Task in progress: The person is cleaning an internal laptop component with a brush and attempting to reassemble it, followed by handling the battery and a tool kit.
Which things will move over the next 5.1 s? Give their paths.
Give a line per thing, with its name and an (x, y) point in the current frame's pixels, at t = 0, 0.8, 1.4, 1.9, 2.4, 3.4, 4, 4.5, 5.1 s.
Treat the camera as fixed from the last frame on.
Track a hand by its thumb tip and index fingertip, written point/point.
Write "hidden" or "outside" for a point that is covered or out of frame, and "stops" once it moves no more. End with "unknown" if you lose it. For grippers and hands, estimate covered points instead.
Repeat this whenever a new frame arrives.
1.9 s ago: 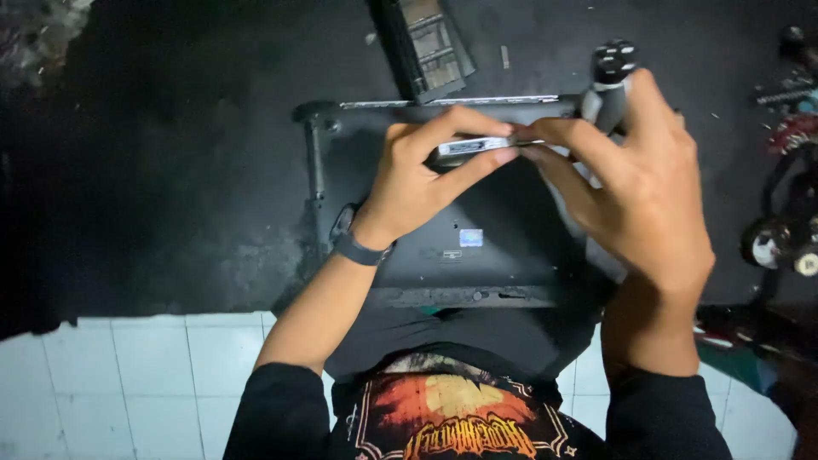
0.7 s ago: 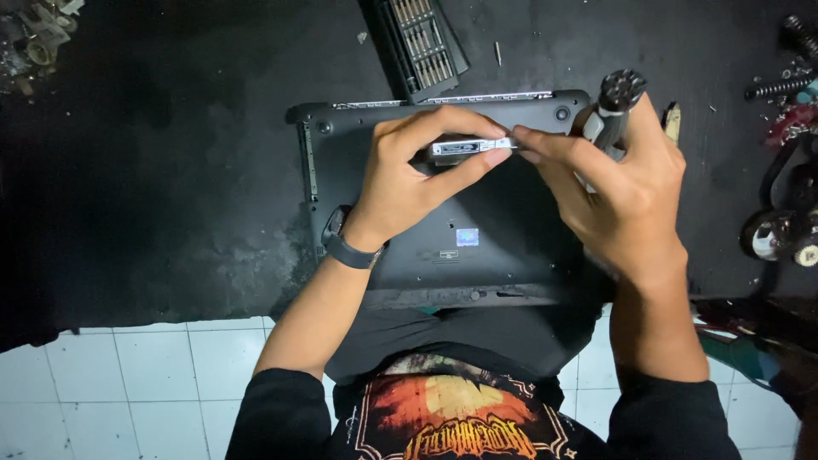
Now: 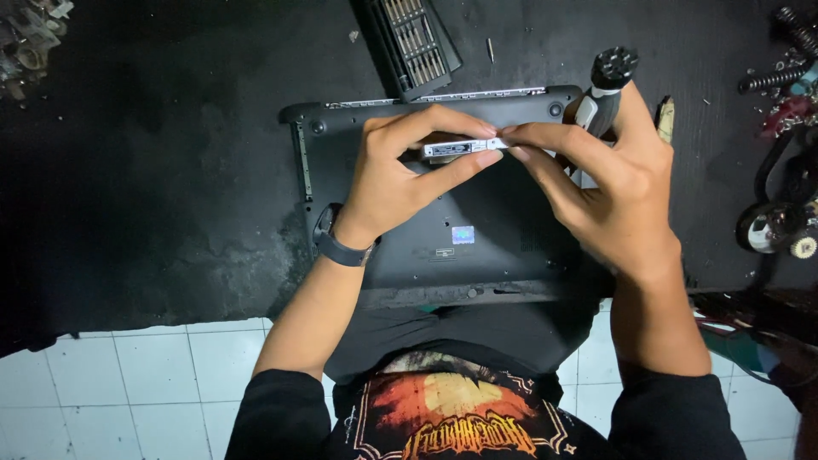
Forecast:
black and white screwdriver: (598, 105) (726, 61) outside (592, 4) (590, 4) (639, 65) (640, 68) (643, 71) (650, 80)
right hand: (518, 138)/(514, 130) (650, 92)/(671, 17) outside outside outside (596, 79)/(738, 20) (594, 81)/(748, 20) (596, 81)/(758, 28) (592, 86)/(771, 47)

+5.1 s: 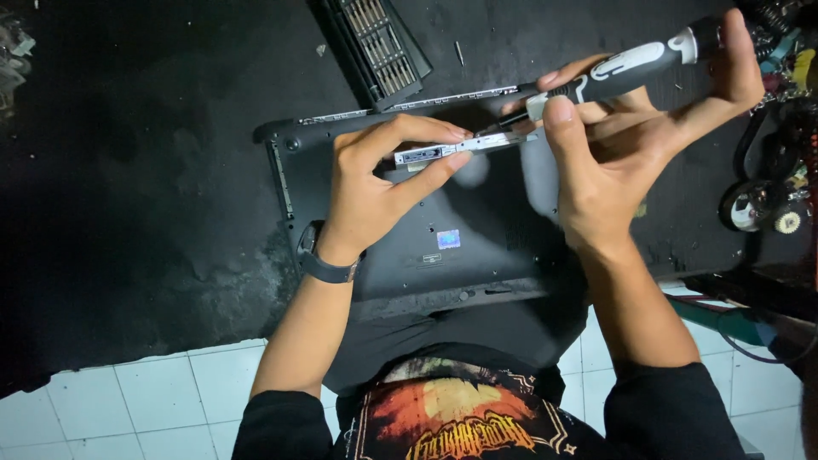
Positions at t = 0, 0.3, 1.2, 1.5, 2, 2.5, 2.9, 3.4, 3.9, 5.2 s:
black and white screwdriver: (608, 78) (612, 85) (606, 84) (609, 85) (634, 86) (614, 87) (615, 83) (615, 91) (604, 106) (549, 104)
left hand: (464, 156)/(458, 140) (464, 156)/(458, 140) (467, 154)/(476, 135) (466, 149)/(478, 138) (470, 149)/(475, 142) (471, 152)/(473, 144) (472, 154)/(475, 143) (469, 151)/(472, 140) (466, 154)/(463, 132) (466, 156)/(465, 138)
right hand: (554, 87)/(721, 39) (558, 98)/(725, 49) (552, 97)/(717, 40) (550, 94)/(719, 41) (581, 85)/(755, 58) (554, 90)/(725, 50) (556, 90)/(731, 47) (549, 102)/(728, 58) (531, 107)/(705, 80) (516, 138)/(623, 95)

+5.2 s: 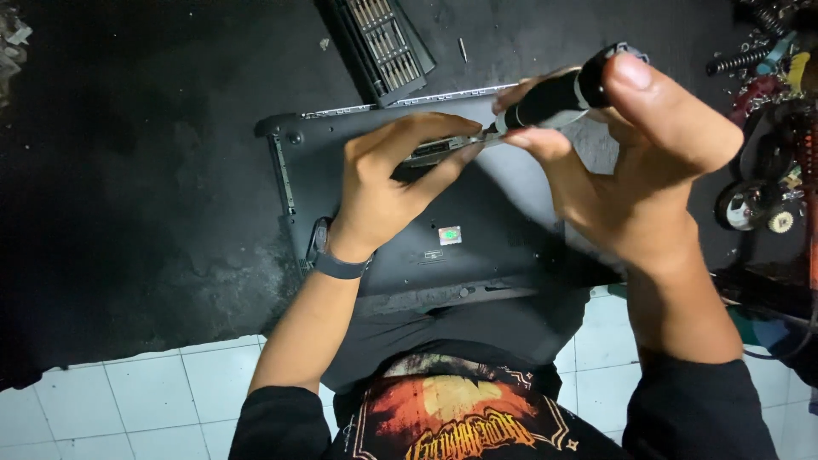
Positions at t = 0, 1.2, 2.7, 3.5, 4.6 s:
silver laptop optical drive: (463, 143) (461, 144) (472, 157) (470, 149) (468, 146)
black and white screwdriver: (560, 97) (548, 101) hidden hidden (574, 53)
left hand: (473, 149)/(473, 131) (471, 148)/(470, 131) (479, 161)/(478, 150) (475, 158)/(475, 135) (473, 154)/(469, 138)
right hand: (524, 132)/(636, 87) (489, 137)/(626, 89) outside/(598, 4) outside (540, 106)/(598, 94)

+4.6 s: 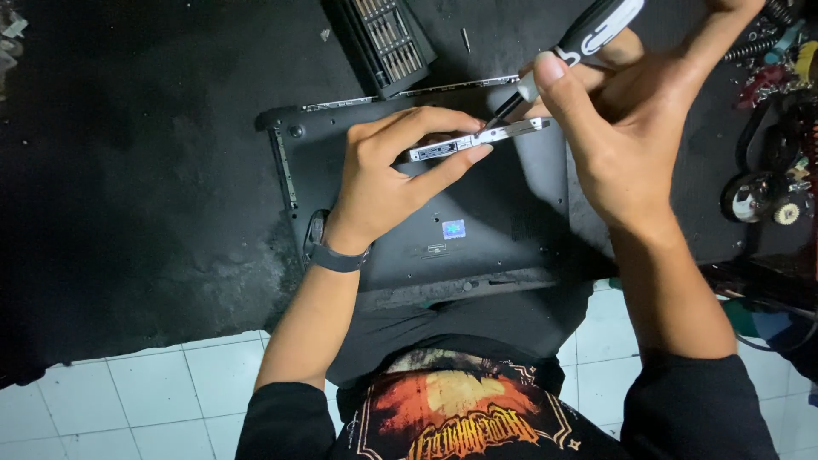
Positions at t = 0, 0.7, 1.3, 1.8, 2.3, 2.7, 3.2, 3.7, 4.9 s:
black and white screwdriver: (582, 43) (589, 44) (594, 48) (637, 44) (622, 81) (607, 110) (604, 120) (599, 123) (564, 100)
right hand: (546, 99)/(606, 85) (551, 53)/outside (540, 57)/(699, 4) (560, 56)/(745, 30) (561, 86)/(768, 75) (545, 91)/(717, 99) (535, 125)/(552, 114) (530, 127)/(552, 114) (515, 110)/(652, 75)

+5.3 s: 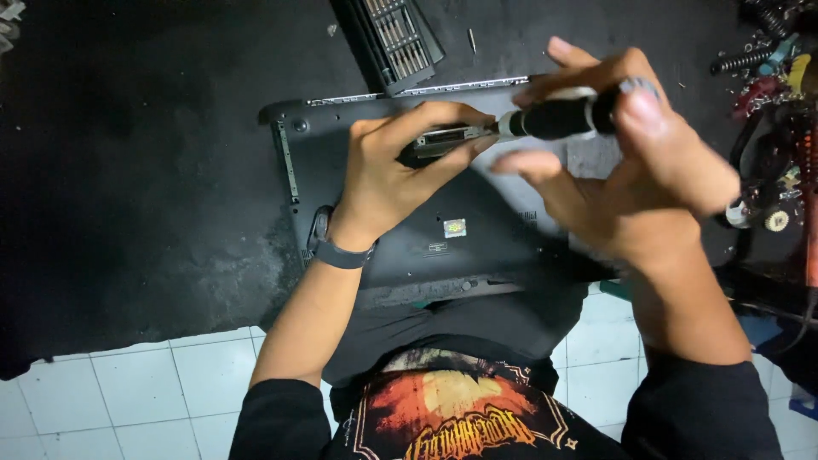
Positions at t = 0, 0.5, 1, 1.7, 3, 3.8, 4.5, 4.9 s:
silver laptop optical drive: (468, 135) (470, 138) (468, 137) (468, 137) (470, 123) (471, 115) (481, 139) (480, 138)
black and white screwdriver: (565, 116) (558, 115) (557, 102) (560, 102) (705, 36) (574, 22) (613, 79) (606, 83)
left hand: (487, 140)/(482, 123) (487, 140)/(484, 121) (484, 141)/(481, 122) (487, 142)/(485, 124) (467, 118)/(437, 107) (462, 113)/(442, 68) (483, 123)/(460, 109) (484, 123)/(460, 113)
right hand: (510, 140)/(634, 100) (534, 119)/(627, 91) (498, 134)/(644, 59) (507, 129)/(645, 56) (739, 6)/(749, 6) (564, 62)/(539, 48) (580, 68)/(717, 63) (569, 68)/(701, 65)

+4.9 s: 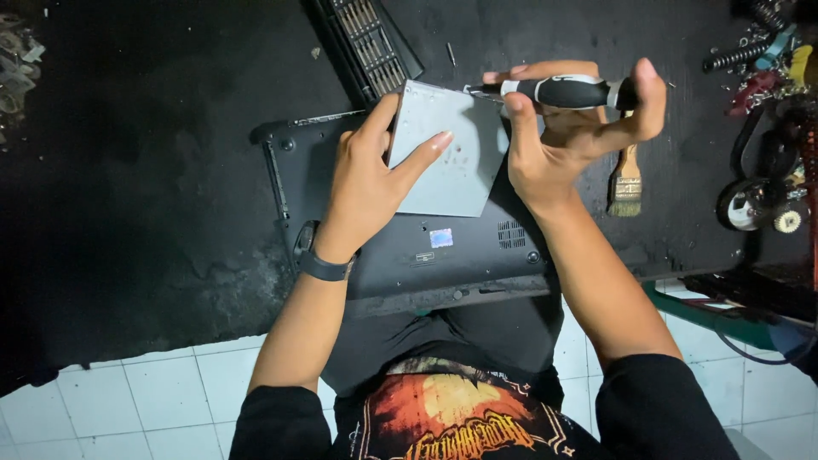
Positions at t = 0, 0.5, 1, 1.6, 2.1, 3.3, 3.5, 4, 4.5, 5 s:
silver laptop optical drive: (445, 151) (444, 141) (412, 89) (466, 121) (465, 123) (380, 132) (364, 137) (386, 146) (406, 145) (431, 179)
black and white screwdriver: hidden hidden hidden hidden (549, 132) (532, 188) (515, 246) stops
wooden-handled paintbrush: (626, 166) (626, 166) (626, 166) (626, 166) (626, 166) (626, 166) (626, 166) (643, 171) (461, 351) (522, 251)
left hand: (446, 137)/(425, 127) (432, 125)/(418, 121) (379, 106)/(359, 67) (425, 144)/(417, 141) (426, 147)/(417, 142) (316, 94)/(334, 67) (332, 90)/(365, 110) (368, 93)/(385, 144) (376, 106)/(395, 73) (414, 132)/(436, 132)
right hand: (520, 80)/(627, 75) (555, 88)/(680, 103) (581, 97)/(569, 67) (502, 87)/(510, 74) (505, 81)/(515, 83) (570, 138)/(573, 96) (606, 141)/(666, 148) (635, 146)/(648, 143) (494, 204)/(500, 201) (531, 173)/(540, 99)

